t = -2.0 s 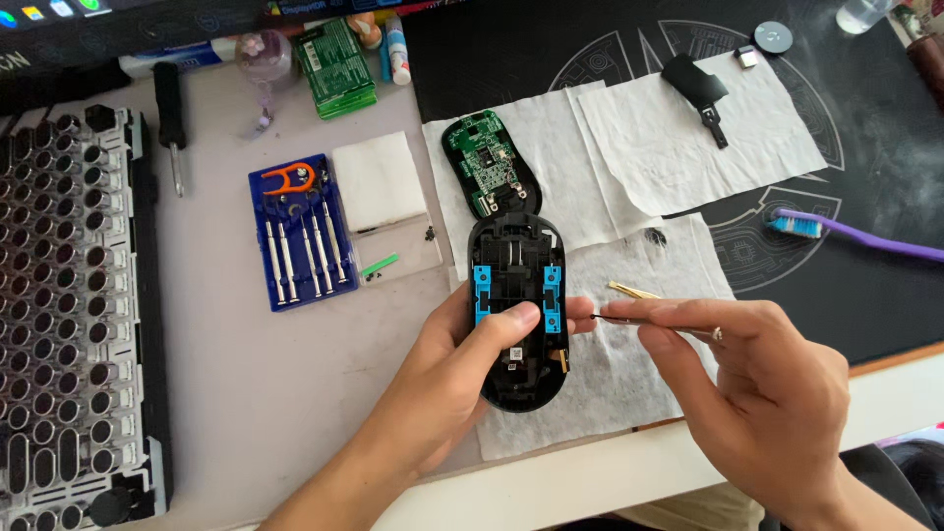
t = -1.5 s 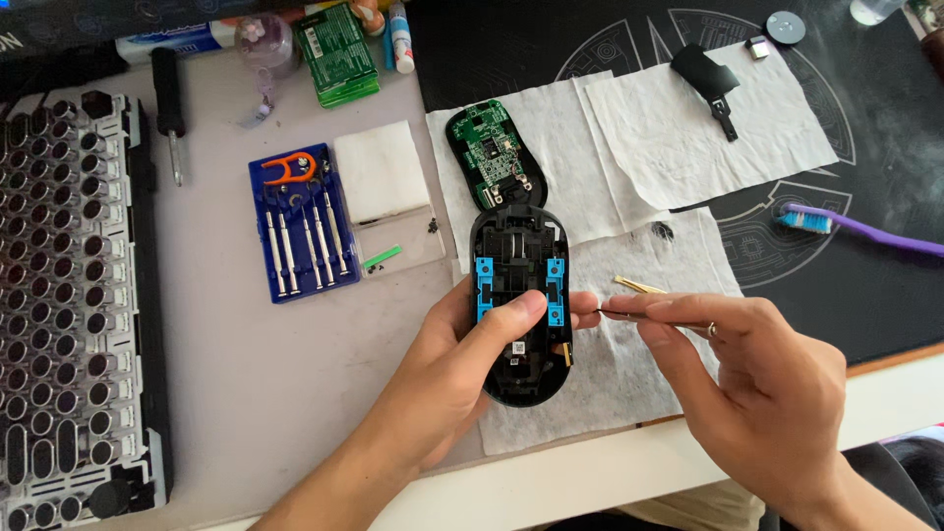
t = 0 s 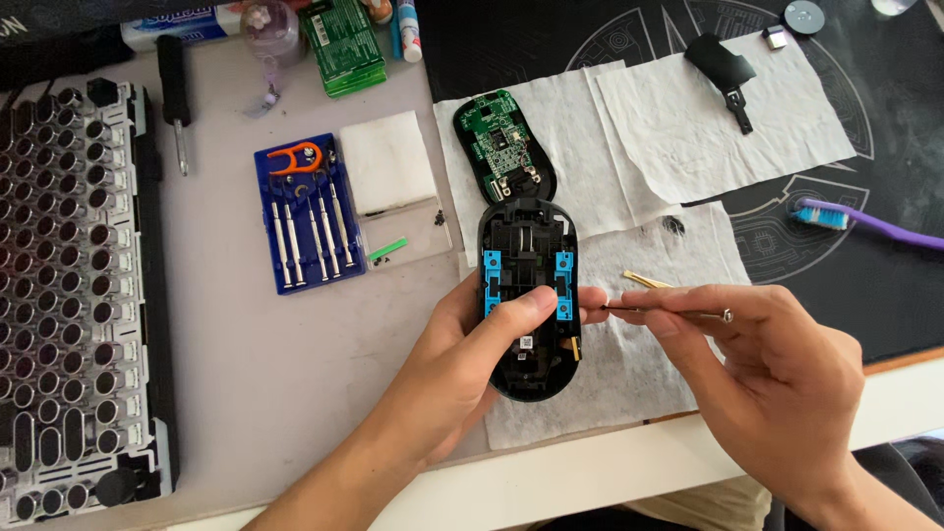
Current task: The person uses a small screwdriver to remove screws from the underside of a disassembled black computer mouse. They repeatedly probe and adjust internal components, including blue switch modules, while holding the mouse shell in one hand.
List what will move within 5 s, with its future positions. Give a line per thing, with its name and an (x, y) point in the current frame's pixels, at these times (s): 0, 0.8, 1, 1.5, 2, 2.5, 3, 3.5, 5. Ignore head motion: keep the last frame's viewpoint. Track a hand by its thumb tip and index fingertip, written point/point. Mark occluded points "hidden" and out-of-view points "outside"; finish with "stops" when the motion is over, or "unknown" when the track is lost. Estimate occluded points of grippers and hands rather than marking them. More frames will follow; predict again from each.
black mouse shell with blue switch modules: (529, 299) (510, 289) (501, 283) (510, 287) (513, 289) (516, 291) (531, 295) (531, 295) (547, 302)
small silver precision screwdriver: (668, 311) (687, 297) (662, 301) (652, 303) (655, 303) (652, 305) (650, 304) (649, 304) (651, 322)
left hand: (548, 293)/(572, 272) (535, 286)/(557, 268) (528, 281)/(542, 263) (543, 292)/(553, 270) (545, 292)/(556, 267) (550, 299)/(557, 265) (564, 316)/(565, 264) (565, 315)/(568, 269) (494, 258)/(587, 262)
right hand: (656, 323)/(679, 306) (672, 310)/(686, 293) (655, 313)/(665, 297) (643, 313)/(652, 295) (646, 309)/(655, 295) (643, 310)/(651, 296) (642, 308)/(652, 297) (640, 310)/(650, 299) (629, 336)/(653, 312)

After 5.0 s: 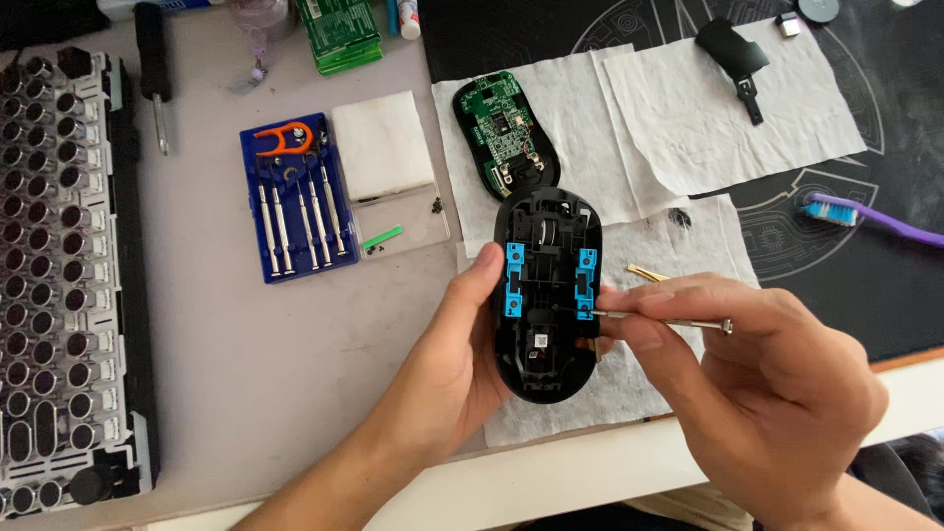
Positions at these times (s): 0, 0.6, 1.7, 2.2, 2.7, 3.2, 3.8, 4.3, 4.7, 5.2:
black mouse shell with blue switch modules: (547, 295) (551, 298) (546, 305) (531, 296) (521, 288) (531, 291) (531, 288) (528, 289) stops
small silver precision screwdriver: (658, 319) (646, 306) (625, 295) (663, 277) (645, 308) stops
gold tweezers: (649, 274) (649, 274) (649, 274) (649, 274) (686, 292) (672, 305) (563, 338) (538, 314) (539, 310) (544, 308)
left hand: (494, 248)/(590, 254) (506, 242)/(596, 291) (508, 245)/(588, 276) (491, 233)/(586, 260) (474, 228)/(574, 251) (484, 231)/(576, 252) (476, 233)/(575, 255) (469, 237)/(572, 259) stops
right hand: (633, 333)/(660, 308) (615, 322)/(635, 298) (592, 306)/(604, 293) (664, 301)/(698, 299) (678, 293)/(681, 276) (664, 307)/(679, 295) (551, 334)/(557, 316) (548, 327)/(552, 314) (556, 316)/(561, 315) (562, 321)/(569, 315)

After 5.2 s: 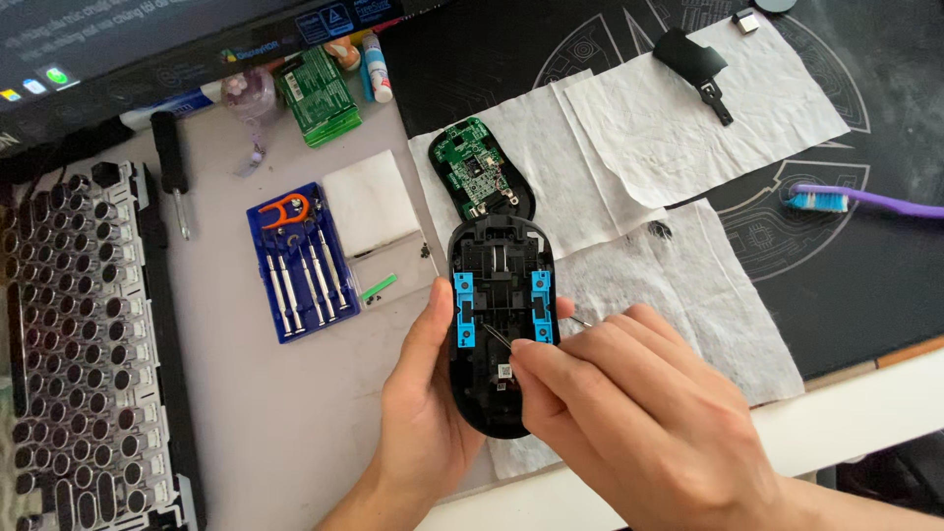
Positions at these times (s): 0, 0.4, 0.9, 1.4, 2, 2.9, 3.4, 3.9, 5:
black mouse shell with blue switch modules: (501, 324) (486, 306) (488, 317) (494, 319) (498, 318) (491, 294) (460, 282) (448, 283) (452, 283)
small silver precision screwdriver: (580, 322) (580, 322) (580, 322) (580, 322) (580, 322) (580, 322) (592, 357) (593, 327) (526, 361)
gold tweezers: (510, 344) (738, 369) (707, 387) (699, 380) (719, 367) (680, 302) (671, 309) stops
left hand: (439, 284)/(543, 284) (427, 276)/(517, 258) (423, 279)/(527, 267) (428, 282)/(528, 269) (437, 285)/(532, 276) (467, 307)/(494, 258) (404, 266)/(484, 247) (398, 272)/(481, 249) (403, 263)/(492, 262)
right hand: (522, 357)/(527, 351) (687, 324)/(685, 338) (677, 347)/(670, 349) (658, 356)/(655, 345) (678, 348)/(682, 335) (683, 305)/(675, 297) (622, 348)/(630, 344) (668, 296)/(649, 289) (563, 323)/(570, 323)

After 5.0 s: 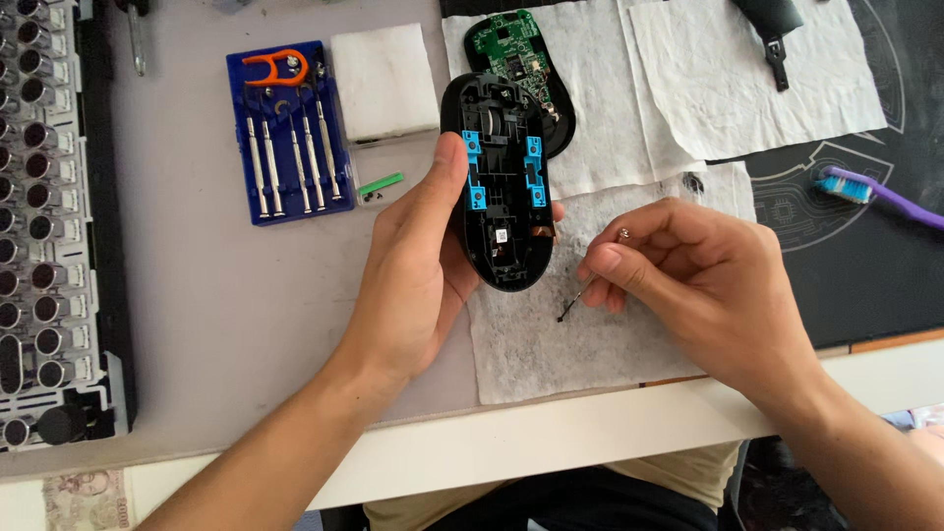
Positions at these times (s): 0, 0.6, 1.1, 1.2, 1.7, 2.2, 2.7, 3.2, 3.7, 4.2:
black mouse shell with blue switch modules: (497, 183) (498, 182) (521, 210) (527, 226) (545, 251) (546, 256) (543, 254) (612, 222) (621, 186) (559, 227)
small silver precision screwdriver: (593, 274) (599, 274) (686, 220) (685, 207) (616, 198) (603, 196) (701, 181) (822, 238) (788, 254) (824, 231)
tiny black screw: (559, 319) (562, 318) (595, 277) (587, 267) hidden hidden hidden hidden hidden (640, 304)
left hand: (454, 142)/(541, 171) (458, 142)/(542, 175) (467, 150)/(559, 176) (471, 156)/(569, 185) (503, 172)/(592, 208) (503, 184)/(582, 229) (497, 179)/(579, 220) (623, 231)/(605, 177) (646, 236)/(638, 103) (576, 239)/(560, 123)
right hand: (596, 256)/(600, 258) (602, 253)/(605, 258) (711, 181)/(715, 194) (715, 161)/(717, 177) (637, 156)/(640, 175) (608, 163)/(619, 180) (730, 143)/(739, 155) (880, 192)/(850, 223) (797, 262)/(820, 253) (850, 211)/(856, 214)

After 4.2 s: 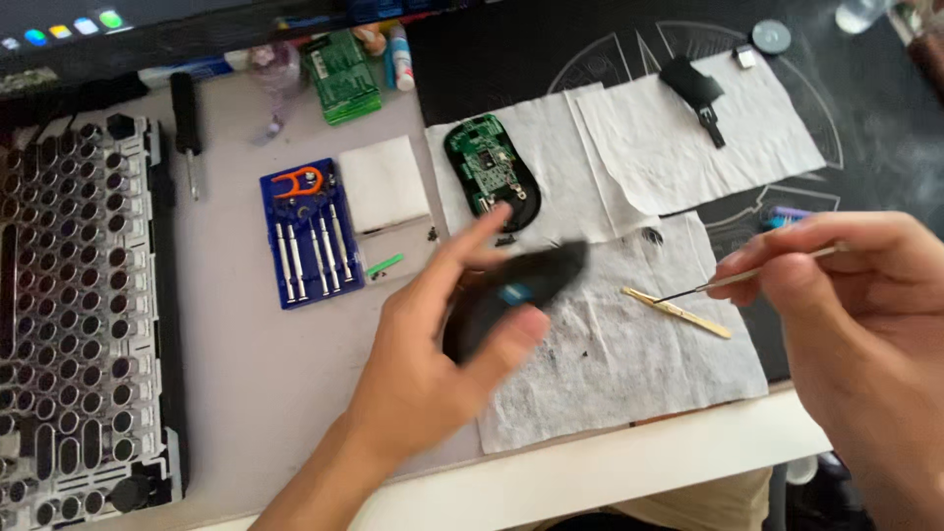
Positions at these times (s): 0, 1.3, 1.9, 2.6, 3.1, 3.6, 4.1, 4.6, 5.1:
black mouse shell with blue switch modules: (512, 296) (524, 350) (523, 361) (525, 366) (526, 352) (530, 349) (531, 361) (526, 330) (521, 326)
small silver precision screwdriver: (749, 274) (553, 243) (559, 249) (587, 247) (606, 285) (612, 312) (607, 331) (607, 289) (626, 269)
left hand: (521, 307)/(507, 214) (479, 292)/(545, 299) (493, 308)/(549, 311) (497, 321)/(560, 317) (494, 335)/(561, 310) (491, 341)/(557, 305) (497, 346)/(558, 319) (492, 300)/(539, 301) (453, 258)/(552, 276)
right hand: (764, 257)/(767, 259) (553, 215)/(549, 238) (565, 223)/(560, 243) (602, 226)/(602, 224) (612, 285)/(609, 274) (621, 315)/(626, 306) (621, 335)/(617, 329) (605, 298)/(604, 295) (640, 261)/(636, 259)

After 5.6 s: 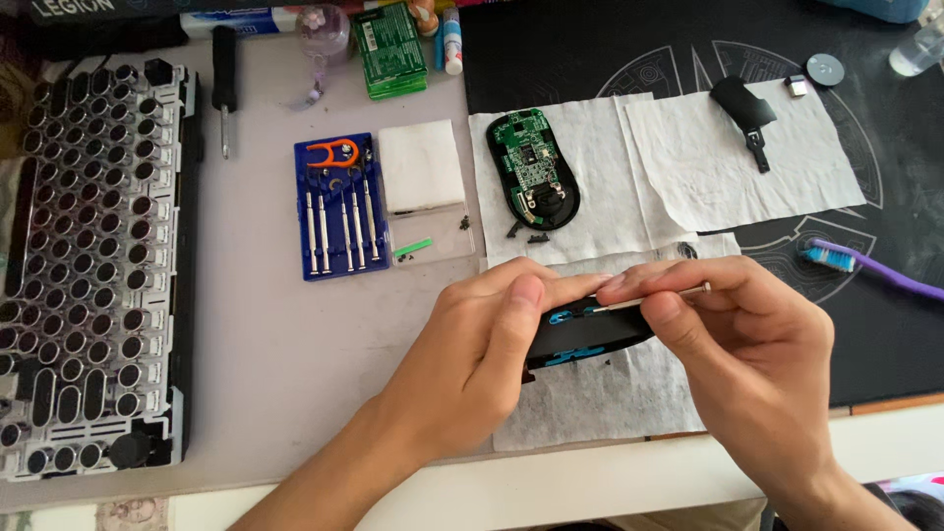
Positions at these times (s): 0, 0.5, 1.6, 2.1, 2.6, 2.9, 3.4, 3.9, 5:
black mouse shell with blue switch modules: (575, 330) (588, 343) (560, 300) (528, 260) (534, 265) (536, 265) (534, 266) (537, 269) (585, 320)
small silver precision screwdriver: (646, 299) (651, 313) (790, 252) (669, 421) (648, 410) (651, 406) (657, 404) (651, 406) (701, 354)
left hand: (532, 283)/(608, 278) (550, 310)/(615, 294) (533, 267)/(578, 265) (486, 243)/(558, 228) (489, 250)/(562, 231) (490, 247)/(564, 232) (487, 248)/(559, 229) (490, 249)/(565, 236) (542, 268)/(616, 324)
right hand: (651, 301)/(648, 295) (654, 300)/(662, 317) (819, 253)/(798, 262) (665, 426)/(682, 425) (638, 417)/(658, 428) (645, 414)/(667, 431) (647, 407)/(671, 424) (642, 411)/(661, 420) (680, 349)/(718, 355)

